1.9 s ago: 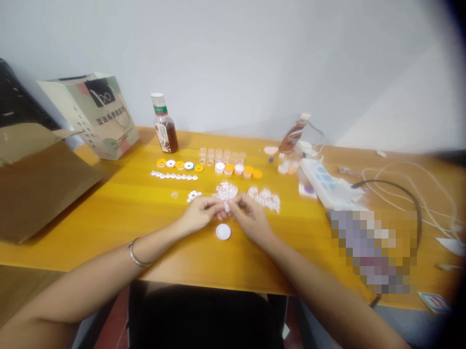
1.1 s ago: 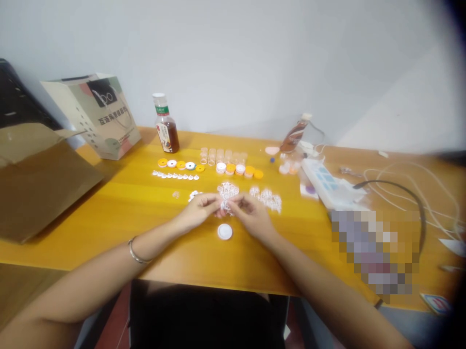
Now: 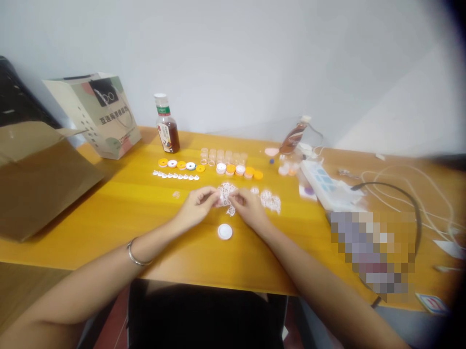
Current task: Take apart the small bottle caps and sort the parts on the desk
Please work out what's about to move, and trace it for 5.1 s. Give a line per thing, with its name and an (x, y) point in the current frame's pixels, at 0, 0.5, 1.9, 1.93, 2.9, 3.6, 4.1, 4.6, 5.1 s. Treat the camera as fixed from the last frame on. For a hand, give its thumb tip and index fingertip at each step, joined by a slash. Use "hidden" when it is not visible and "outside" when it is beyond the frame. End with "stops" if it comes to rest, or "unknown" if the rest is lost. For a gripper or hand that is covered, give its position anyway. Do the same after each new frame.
white round cap lid: (225, 232) (225, 232) (225, 232) (225, 232) (225, 232) (225, 231) (225, 224) (266, 173) (260, 172)
clear plastic cap insert: (231, 197) (233, 197) (227, 202) (228, 201) (265, 195) hidden hidden hidden hidden
left hand: (221, 194)/(221, 201) (221, 193)/(222, 200) (223, 198)/(224, 207) (223, 200)/(225, 208) (218, 212)/(221, 215) (224, 243)/(225, 226) (224, 237)/(224, 224) stops
right hand: (230, 198)/(229, 201) (234, 197)/(233, 199) (225, 208)/(227, 198) (223, 211)/(226, 196) (267, 194)/(267, 196) (231, 237)/(234, 222) (230, 230)/(228, 217) (266, 175)/(267, 173) (259, 174)/(263, 169)

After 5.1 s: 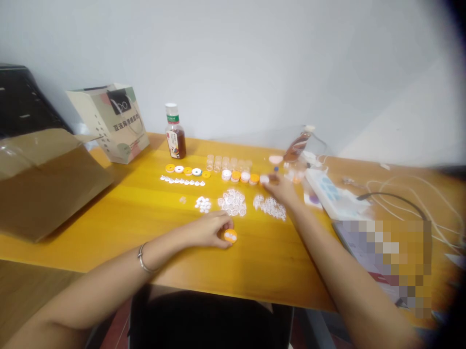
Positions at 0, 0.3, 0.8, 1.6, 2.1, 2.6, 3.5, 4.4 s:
left hand: (229, 243)/(230, 232) (231, 247)/(231, 232) (230, 235)/(229, 236) (228, 230)/(227, 229) unknown
right hand: (264, 182)/(268, 176) (252, 200)/(254, 199) (233, 247)/(233, 234) (232, 241)/(233, 233) (233, 242)/(234, 232) (233, 242)/(234, 232) (234, 239)/(237, 232) (236, 239)/(233, 231)

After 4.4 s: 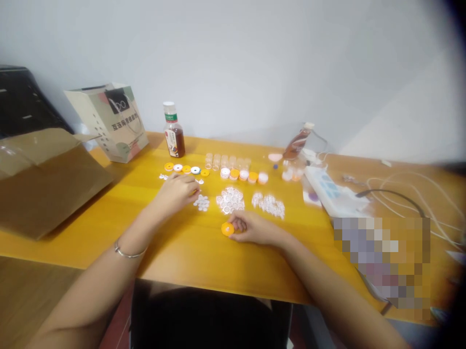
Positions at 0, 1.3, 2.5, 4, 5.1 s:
orange cap base: (228, 229) (230, 229) (231, 227) (229, 226) (231, 220)
left hand: (198, 192)/(196, 195) (227, 224)/(227, 224) (227, 222)/(223, 224) (178, 196)/(174, 200) (226, 225)/(226, 225)
right hand: (233, 237)/(231, 229) (232, 235)/(232, 228) (232, 232)/(234, 226) (233, 233)/(231, 225) (231, 229)/(229, 218)

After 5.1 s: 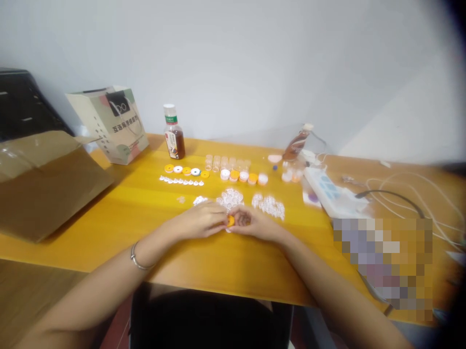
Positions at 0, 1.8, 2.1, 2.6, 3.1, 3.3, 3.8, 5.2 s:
orange cap base: (232, 221) hidden hidden (299, 213) stops
white and orange bottle cap: hidden hidden (297, 209) (264, 228) (226, 229) (226, 225) (231, 216) (225, 225)
left hand: (227, 227)/(227, 227) (231, 231)/(234, 230) (229, 230)/(231, 234) (172, 179)/(173, 181) (161, 182)/(160, 181) (165, 178)/(164, 175) (234, 230)/(224, 223) (228, 231)/(227, 230)

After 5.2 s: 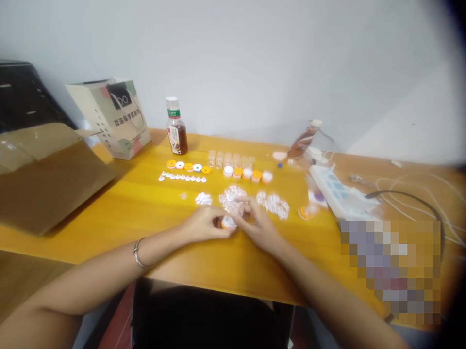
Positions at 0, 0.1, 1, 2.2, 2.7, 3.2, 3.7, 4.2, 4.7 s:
white and orange bottle cap: (228, 223) (228, 223) (227, 224) (228, 222) (228, 222) (221, 210) (233, 231) (233, 238) (233, 238)
clear plastic cap insert: hidden hidden hidden hidden hidden (227, 202) (250, 182) (240, 197) (239, 202)
left hand: (231, 229)/(229, 228) (231, 229)/(230, 228) (228, 232)/(225, 227) (228, 232)/(227, 226) (229, 230)/(226, 224) (223, 213)/(218, 213) (234, 240)/(234, 228) (230, 242)/(235, 225) (238, 209)/(243, 204)
right hand: (236, 216)/(236, 201) (236, 217)/(235, 203) (234, 225)/(233, 208) (250, 161)/(251, 158) (245, 163)/(249, 159) (223, 209)/(228, 213) (244, 181)/(243, 183) (244, 194)/(231, 205) (244, 203)/(239, 223)

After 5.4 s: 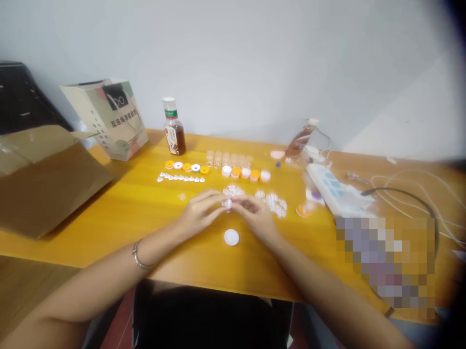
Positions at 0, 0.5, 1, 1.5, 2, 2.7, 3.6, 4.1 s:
clear plastic cap insert: (228, 205) (230, 206) (232, 206) (229, 205) (250, 189) (239, 193) (232, 208) (231, 206)
left hand: (225, 209)/(231, 198) (224, 210)/(231, 205) (226, 210)/(231, 204) (226, 206)/(226, 198) (219, 193)/(217, 189) (222, 198)/(222, 188) (228, 211)/(234, 199) (230, 208)/(228, 218)
right hand: (231, 206)/(232, 202) (231, 206)/(228, 206) (235, 203)/(231, 205) (234, 211)/(233, 209) (252, 192)/(250, 196) (237, 196)/(234, 196) (235, 208)/(233, 207) (232, 210)/(233, 208)

